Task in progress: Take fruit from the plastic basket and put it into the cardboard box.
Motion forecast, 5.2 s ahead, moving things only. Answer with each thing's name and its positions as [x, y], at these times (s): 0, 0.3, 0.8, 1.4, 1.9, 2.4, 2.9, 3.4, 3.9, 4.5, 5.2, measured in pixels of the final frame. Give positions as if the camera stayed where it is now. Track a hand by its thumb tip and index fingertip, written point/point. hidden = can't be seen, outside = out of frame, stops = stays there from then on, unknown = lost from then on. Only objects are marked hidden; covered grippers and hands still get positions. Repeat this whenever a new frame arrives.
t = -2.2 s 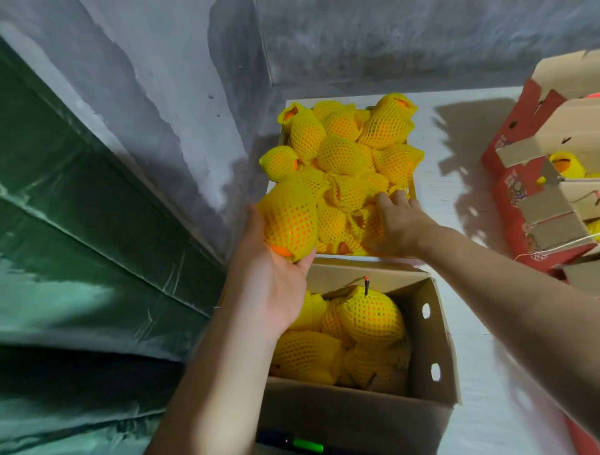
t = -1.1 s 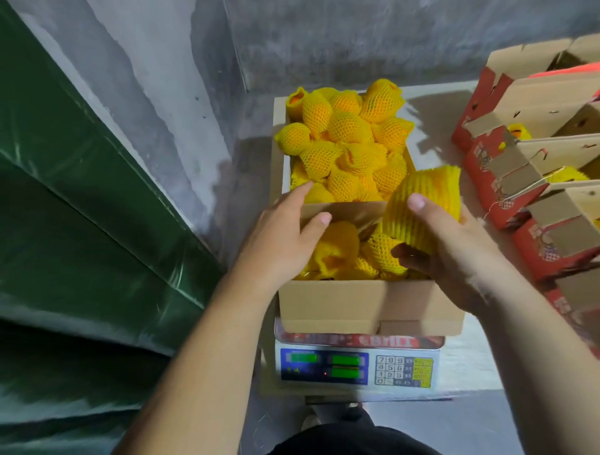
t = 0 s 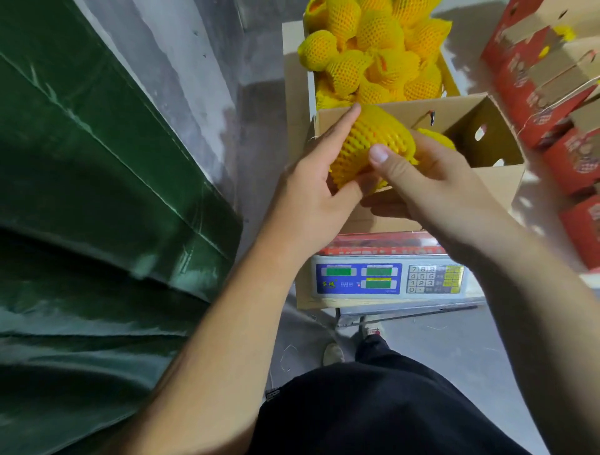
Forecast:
fruit in yellow foam net: [370, 145] [418, 107] [349, 168] stops
fruit in yellow foam net: [347, 71] [347, 71] [347, 71] [347, 71] [347, 71] [347, 71] [353, 81] [361, 81] [367, 62] [398, 53] [419, 157]
fruit in yellow foam net: [394, 68] [394, 68] [394, 68] [394, 68] [394, 68] [394, 68] [395, 75] [408, 79] [444, 40] [463, 36] [473, 125]
left hand: [369, 172]/[352, 108] [338, 153]/[328, 110] [332, 154]/[336, 154] [362, 165]/[366, 155] [386, 117]/[393, 109] [363, 75]/[355, 48] [357, 100]/[350, 65] [367, 91]/[350, 50] [385, 71]/[366, 30] outside/[388, 11] [433, 137]/[419, 97]
right hand: [375, 140]/[365, 140] [408, 127]/[438, 80] [363, 163]/[366, 122] [367, 179]/[364, 145] [410, 119]/[406, 83] [400, 81]/[388, 39] [412, 76]/[400, 54] [410, 102]/[415, 68] [451, 18]/[429, 38] [464, 17]/[431, 21] [464, 110]/[475, 105]

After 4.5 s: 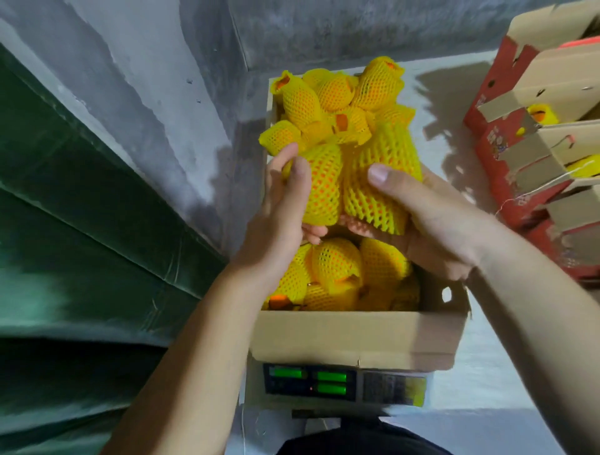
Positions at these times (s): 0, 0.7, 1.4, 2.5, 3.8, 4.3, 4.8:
fruit in yellow foam net: [319, 183] [354, 281] stops
fruit in yellow foam net: [382, 178] [380, 299] [325, 231] [318, 282] stops
fruit in yellow foam net: [280, 138] [280, 138] [280, 138] [280, 138] [294, 137] [290, 177] [358, 228]
fruit in yellow foam net: [344, 130] [344, 130] [344, 130] [344, 130] [359, 137] [415, 189] [475, 179]
left hand: [303, 156]/[305, 143] [330, 316]/[328, 250] [233, 308]/[227, 258] [280, 278]/[291, 259] [301, 159]/[278, 127] [303, 189]/[284, 177] [366, 234]/[347, 172]
right hand: [371, 174]/[350, 158] [344, 319]/[388, 269] [291, 288]/[347, 207] [293, 309]/[290, 264] [356, 167]/[364, 122] [391, 214]/[418, 168] [431, 200]/[493, 141]

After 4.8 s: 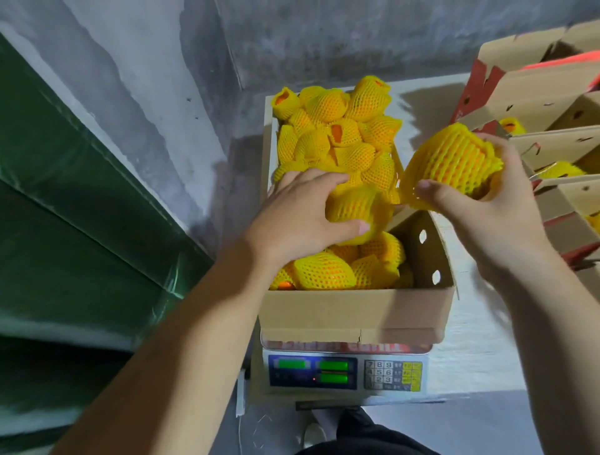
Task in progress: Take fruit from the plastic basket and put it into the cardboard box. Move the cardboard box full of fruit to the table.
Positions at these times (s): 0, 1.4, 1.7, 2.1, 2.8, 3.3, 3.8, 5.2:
cardboard fruit box: [354, 280] [354, 280] [354, 280] [354, 280] [354, 280] [349, 268] [351, 260] outside
fruit in yellow foam net: [282, 279] hidden hidden hidden hidden hidden [282, 267] outside
fruit in yellow foam net: [373, 273] hidden hidden hidden hidden hidden [372, 273] outside
fruit in yellow foam net: [323, 271] [323, 271] [323, 271] hidden hidden [314, 264] [326, 259] outside
fruit in yellow foam net: [358, 212] [310, 343] [310, 343] [310, 343] [310, 343] [335, 312] [369, 260] hidden
fruit in yellow foam net: [452, 166] [344, 248] [284, 208] [271, 268] [285, 260] [290, 250] [294, 233] outside
left hand: [365, 217]/[347, 168] [207, 305]/[215, 272] [210, 295]/[221, 272] [240, 277]/[251, 255] [271, 285]/[280, 263] [274, 284]/[266, 244] [272, 257]/[270, 235] outside
right hand: [418, 184]/[465, 137] [304, 277]/[348, 215] [261, 240]/[292, 182] [257, 293]/[257, 237] [292, 295]/[294, 233] [328, 288]/[332, 240] [422, 262]/[429, 239] unknown

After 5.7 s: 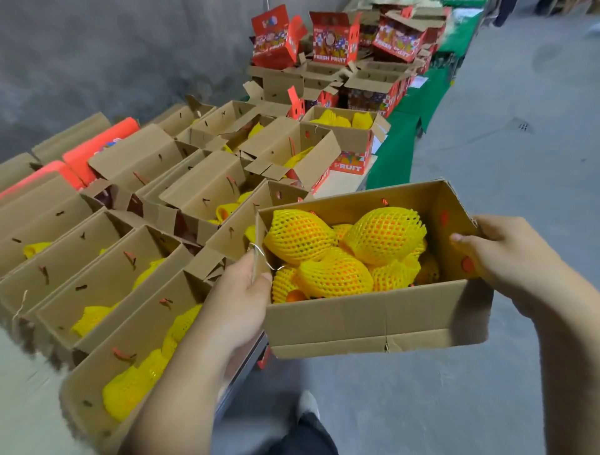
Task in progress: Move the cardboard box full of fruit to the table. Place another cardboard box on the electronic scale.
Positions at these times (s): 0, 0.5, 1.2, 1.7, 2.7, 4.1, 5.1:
cardboard fruit box: [375, 272] [395, 155] [354, 46] [292, 53] [289, 99] stops
cardboard fruit box: [258, 225] [258, 225] [258, 225] [258, 225] [258, 225] [321, 171] [351, 165]
fruit in yellow foam net: [286, 286] [336, 159] [320, 52] hidden hidden hidden hidden
fruit in yellow foam net: [394, 274] [406, 154] [367, 48] hidden hidden hidden hidden
fruit in yellow foam net: [335, 275] [367, 153] [341, 47] [280, 46] [278, 101] [284, 107] [284, 107]
fruit in yellow foam net: [386, 235] [408, 141] [360, 38] [304, 59] [297, 114] stops
fruit in yellow foam net: [298, 235] [349, 128] [326, 26] [282, 29] [278, 85] [284, 94] [284, 94]
left hand: [269, 268]/[283, 262] [326, 144]/[332, 146] [302, 50]/[307, 55] [256, 34]/[259, 35] [265, 109]/[258, 99] [325, 171]/[297, 167] [339, 188]/[325, 179]
right hand: [452, 231]/[441, 240] [451, 132]/[444, 135] [392, 32]/[386, 32] [322, 67]/[318, 62] [304, 78]/[302, 89] [353, 154]/[336, 130] [372, 148]/[363, 144]

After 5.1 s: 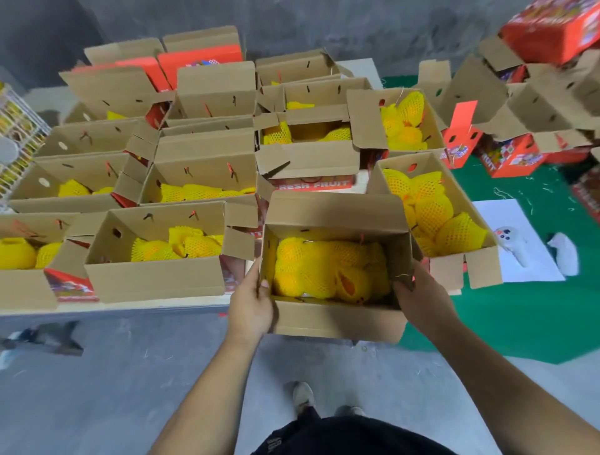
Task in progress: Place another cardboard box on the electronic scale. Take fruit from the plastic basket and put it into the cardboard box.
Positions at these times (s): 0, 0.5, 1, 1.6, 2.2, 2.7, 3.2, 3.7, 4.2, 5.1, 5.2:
cardboard fruit box: [336, 270] [312, 303] [85, 314] outside outside outside outside outside stops
left hand: [262, 281]/[265, 255] [200, 350]/[208, 311] outside outside outside outside outside outside outside outside outside
right hand: [398, 282]/[398, 263] [396, 280]/[398, 292] [104, 294]/[106, 319] outside outside outside outside outside outside outside outside

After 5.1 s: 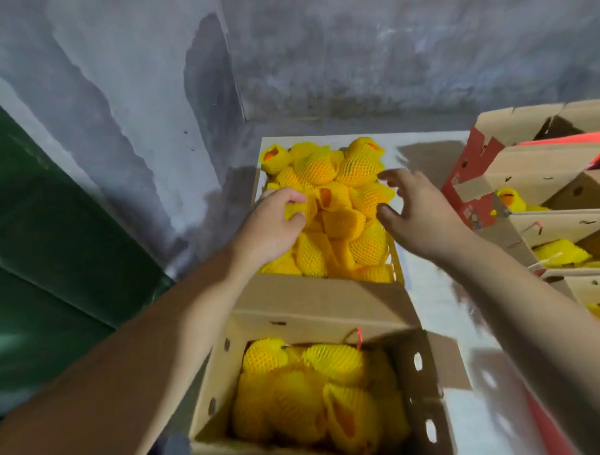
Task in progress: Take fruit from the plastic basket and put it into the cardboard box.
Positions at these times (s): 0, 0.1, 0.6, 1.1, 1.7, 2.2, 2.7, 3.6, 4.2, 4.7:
fruit in yellow foam net: [318, 167] [318, 167] [322, 173] [290, 225] [303, 364] stops
fruit in yellow foam net: [360, 167] [360, 167] [352, 177] [390, 219] [380, 368] [277, 381] [266, 384] [249, 391] stops
fruit in yellow foam net: [279, 265] [279, 265] [279, 265] [279, 265] [279, 265] [279, 265] [279, 265] [279, 265] [276, 243] [257, 253]
fruit in yellow foam net: [314, 253] [314, 253] [314, 253] [314, 253] [314, 253] [314, 253] [314, 253] [314, 253] [308, 252] [350, 236]
left hand: [301, 214]/[306, 200] [308, 206]/[312, 189] [324, 191]/[319, 158] [301, 231]/[284, 203] [252, 402]/[252, 326] [168, 429]/[193, 387] outside [258, 343]/[273, 341] [289, 256]/[269, 231] [260, 245]/[253, 232]
right hand: [380, 210]/[381, 178] [369, 191]/[373, 155] [352, 199]/[353, 161] [370, 234]/[391, 199] [351, 426]/[389, 335] outside/[275, 352] outside [338, 367]/[325, 330] [303, 273]/[311, 241] [356, 212]/[340, 219]

